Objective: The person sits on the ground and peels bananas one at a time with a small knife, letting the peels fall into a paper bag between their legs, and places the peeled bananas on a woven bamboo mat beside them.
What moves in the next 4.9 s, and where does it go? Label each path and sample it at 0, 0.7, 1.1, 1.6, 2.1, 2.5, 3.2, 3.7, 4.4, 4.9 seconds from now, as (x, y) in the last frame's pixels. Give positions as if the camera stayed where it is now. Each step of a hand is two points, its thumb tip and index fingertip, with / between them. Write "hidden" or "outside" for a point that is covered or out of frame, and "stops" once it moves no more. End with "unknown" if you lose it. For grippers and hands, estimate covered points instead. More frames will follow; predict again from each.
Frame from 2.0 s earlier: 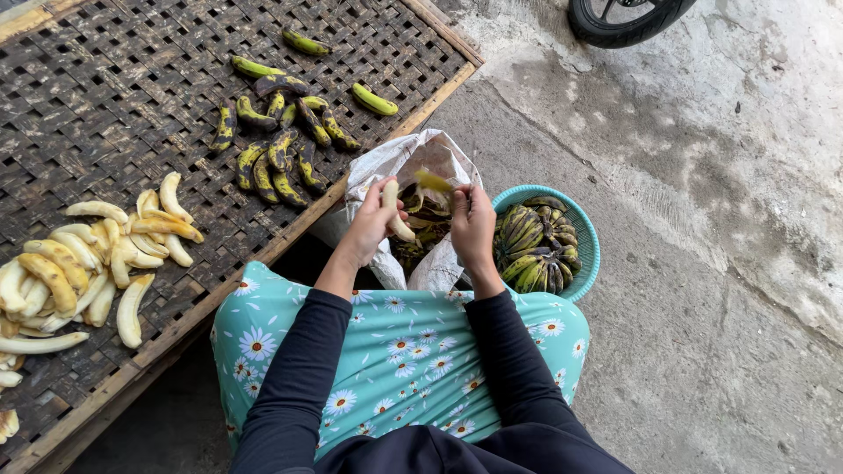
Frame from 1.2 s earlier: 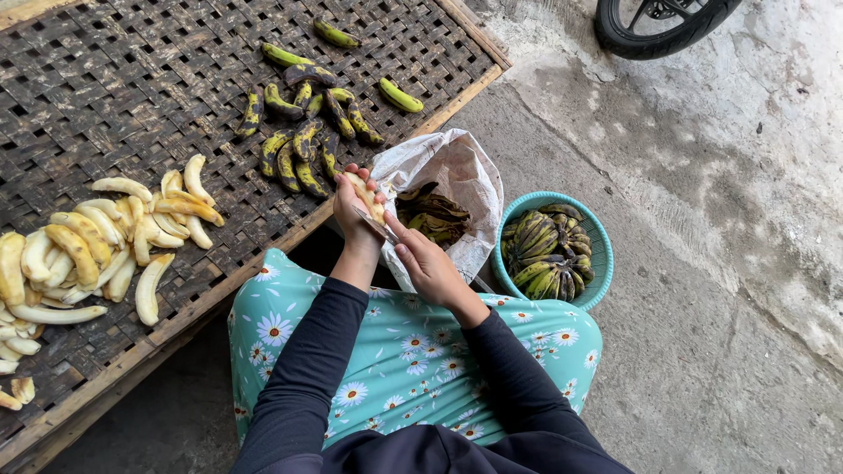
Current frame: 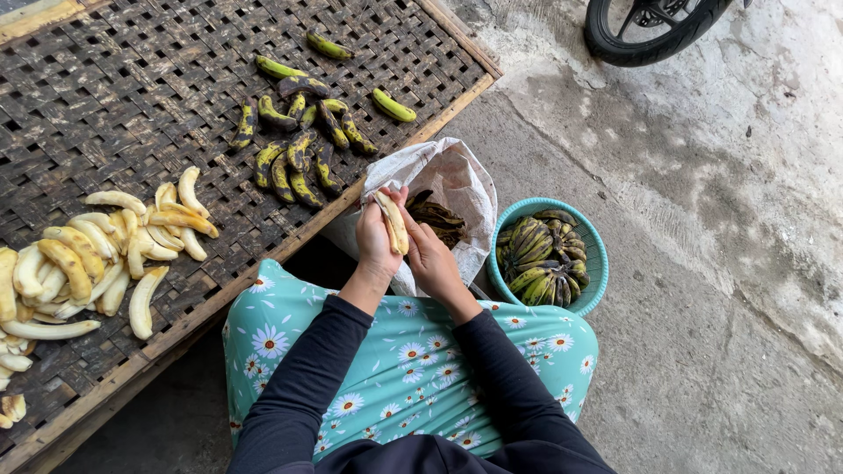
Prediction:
small knife: (402, 224) (469, 191) (476, 190) (468, 194) (446, 190) (426, 205) (452, 208) (437, 210) (408, 207) (422, 208)
peeled banana: (393, 221) (307, 187) (241, 199) (139, 219) stops
black-spotted yellow banana: (299, 149) (299, 149) (299, 149) (295, 145) (334, 133) (403, 196) (432, 214) (371, 184) (394, 192) (403, 199)
left hand: (374, 194)/(387, 193) (311, 166)/(301, 169) (130, 182)/(87, 159) (311, 148)/(286, 132) (347, 148)/(348, 127) (409, 206)/(399, 184) (423, 215)/(430, 198) (370, 181)/(368, 169) (392, 190)/(397, 183) (400, 195)/(406, 178)
right hand: (406, 239)/(401, 206) (470, 218)/(491, 180) (474, 214)/(493, 182) (468, 216)/(487, 187) (450, 216)/(455, 189) (432, 224)/(436, 190) (463, 205)/(446, 216) (442, 215)/(440, 202) (421, 233)/(416, 199) (433, 226)/(428, 197)

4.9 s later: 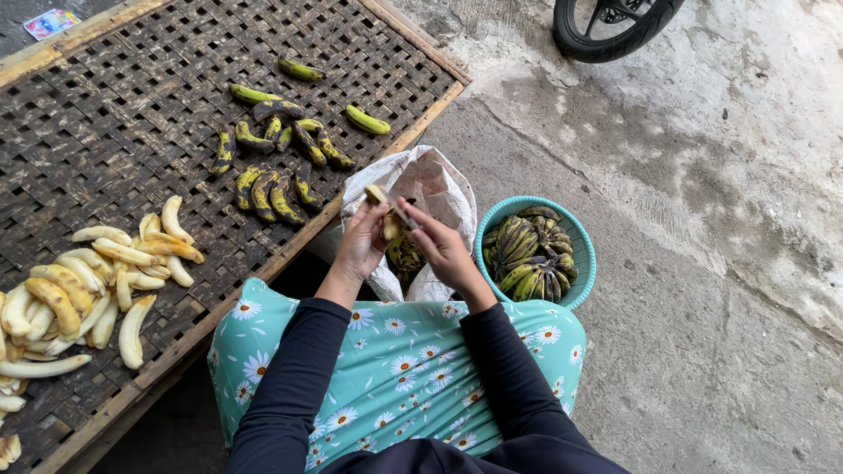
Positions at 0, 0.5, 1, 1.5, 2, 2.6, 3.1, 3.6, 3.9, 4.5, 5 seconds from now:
small knife: (403, 217) (426, 209) (445, 203) (425, 204) (471, 198) (437, 211) (388, 232) (369, 249) (370, 250) (380, 240) (405, 221)
black-spotted yellow banana: (385, 211) (405, 228) (420, 227) (404, 229) (393, 235) (411, 224) (348, 223) (346, 221) (345, 221) (365, 229) (378, 236)
left hand: (382, 207)/(387, 190) (397, 226)/(414, 212) (414, 228)/(416, 214) (391, 214)/(419, 233) (403, 240)/(404, 216) (414, 232)/(410, 214) (317, 194)/(332, 189) (317, 196)/(337, 186) (314, 195)/(331, 190) (338, 201)/(353, 203) (355, 208)/(370, 205)
right hand: (416, 234)/(408, 206) (432, 217)/(433, 200) (435, 211)/(427, 216) (418, 221)/(418, 225) (457, 203)/(447, 207) (414, 222)/(416, 215) (397, 246)/(387, 217) (384, 265)/(370, 235) (383, 263)/(369, 234) (388, 253)/(376, 226) (393, 251)/(383, 217)

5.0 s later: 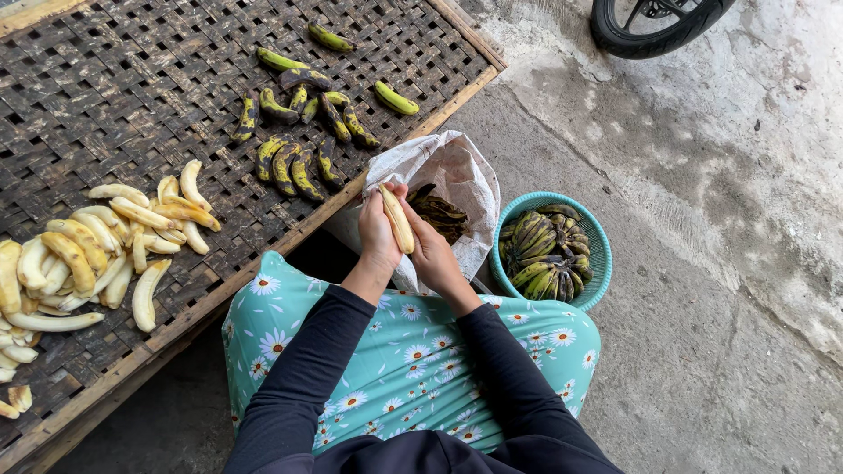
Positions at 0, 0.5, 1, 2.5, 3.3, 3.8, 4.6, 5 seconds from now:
small knife: (425, 206) (451, 190) (466, 187) (420, 205) (477, 189) (421, 213) (423, 207) (482, 184)
black-spotted yellow banana: (396, 219) (340, 194) (157, 213) stops
dark mottled banana: (327, 161) (327, 161) (327, 161) (390, 190) (426, 212) (400, 188) (413, 193) (406, 223)
left hand: (373, 188)/(389, 186) (349, 170)/(346, 169) (253, 151)/(243, 150) (419, 191)/(413, 185) (420, 215)/(435, 211) (395, 189)/(408, 188) (408, 194)/(420, 195) (402, 228)/(411, 222)
right hand: (409, 236)/(402, 199) (456, 216)/(472, 174) (468, 210)/(490, 173) (426, 225)/(440, 189) (474, 195)/(475, 188) (429, 229)/(430, 191) (436, 225)/(428, 198) (478, 196)/(487, 166)

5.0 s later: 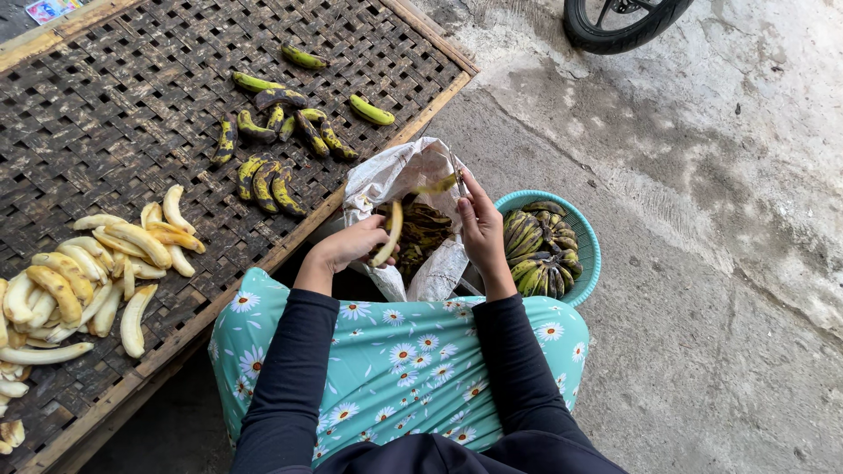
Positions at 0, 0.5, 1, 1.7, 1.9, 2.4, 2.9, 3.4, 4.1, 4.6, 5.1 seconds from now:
small knife: (462, 188) (449, 193) (487, 199) (422, 206) (432, 220) (459, 209) (442, 213) (472, 216) (378, 243) (375, 246) (383, 234)
dark mottled banana: (393, 232) (417, 220) (357, 186) (401, 214) (404, 219) (388, 202) (402, 222) (368, 210) (355, 220) (346, 215) (369, 222)
left hand: (389, 237)/(398, 231) (422, 232)/(421, 211) (342, 186)/(346, 172) (400, 206)/(407, 198) (418, 218)/(412, 203) (392, 199)/(383, 174) (398, 207)/(403, 192) (352, 186)/(360, 174) (326, 195)/(342, 193) (313, 192)/(332, 190) (343, 196)/(358, 198)
right hand: (460, 200)/(465, 170) (429, 208)/(432, 202) (476, 197)/(468, 206) (419, 221)/(422, 216) (422, 220)/(420, 220) (441, 206)/(451, 203) (427, 216)/(430, 218) (460, 217)/(475, 212) (388, 254)/(375, 222) (386, 255)/(370, 226) (392, 247)/(381, 219)

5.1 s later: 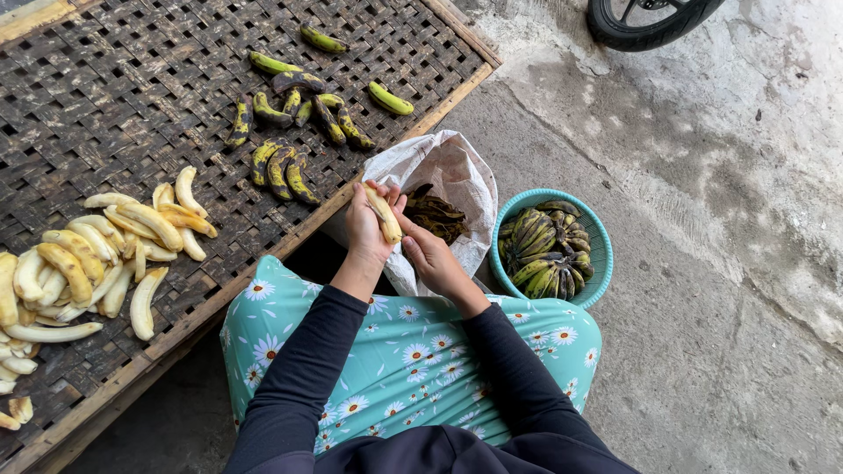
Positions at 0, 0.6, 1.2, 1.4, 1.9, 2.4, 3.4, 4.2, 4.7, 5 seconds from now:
small knife: (396, 226) (438, 205) (473, 187) (470, 191) (457, 197) (448, 191) (441, 197) (448, 198) (408, 221) (414, 214)
dark mottled banana: (382, 213) (399, 218) (87, 212) (99, 217) (131, 231) stops
curved black-spotted yellow banana: (299, 183) (299, 183) (299, 183) (299, 183) (295, 163) (370, 150) (411, 180) (394, 176) (421, 198) (424, 197)
left hand: (356, 185)/(372, 188) (414, 197)/(409, 188) (97, 196)/(70, 184) (53, 170)/(63, 161) (317, 178)/(322, 179) (382, 154)/(379, 139) (427, 206)/(433, 195) (378, 171)/(393, 166) (399, 180)/(419, 192) (406, 185)/(420, 197)
right hand: (404, 240)/(394, 211) (422, 228)/(424, 192) (474, 209)/(488, 185) (469, 212)/(484, 187) (462, 218)/(471, 192) (455, 212)/(453, 186) (446, 211)/(447, 198) (452, 205)/(456, 188) (422, 240)/(416, 199) (429, 231)/(422, 202)

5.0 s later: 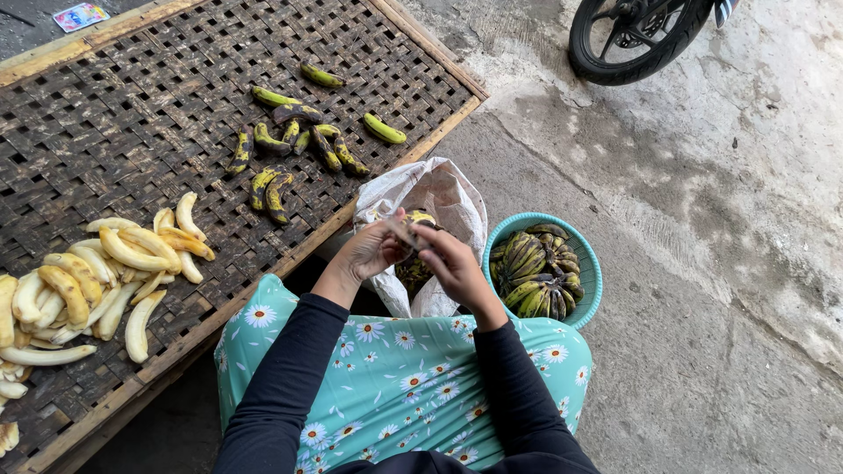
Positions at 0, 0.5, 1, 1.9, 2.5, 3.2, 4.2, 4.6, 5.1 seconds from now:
small knife: (407, 237) (439, 223) (459, 223) (463, 221) (435, 225) (466, 228) (385, 255) (396, 251) hidden
curved black-spotted yellow banana: (416, 221) (394, 209) (425, 236) (404, 225) (387, 220) (359, 202) (364, 226) (384, 235) (393, 239)
left hand: (399, 209)/(413, 221) (390, 210)/(399, 191) (438, 259)/(430, 222) (387, 211)/(402, 217) (402, 220)/(397, 207) (342, 188)/(347, 175) (331, 197)/(353, 196) (358, 204)/(375, 209) (373, 209)/(392, 208)
right hand: (422, 253)/(415, 225) (449, 230)/(445, 218) (435, 234)/(436, 231) (437, 232)/(435, 228) (416, 244)/(418, 236) (454, 229)/(458, 210) (392, 268)/(384, 233) (398, 260)/(393, 228) (402, 252)/(400, 219)

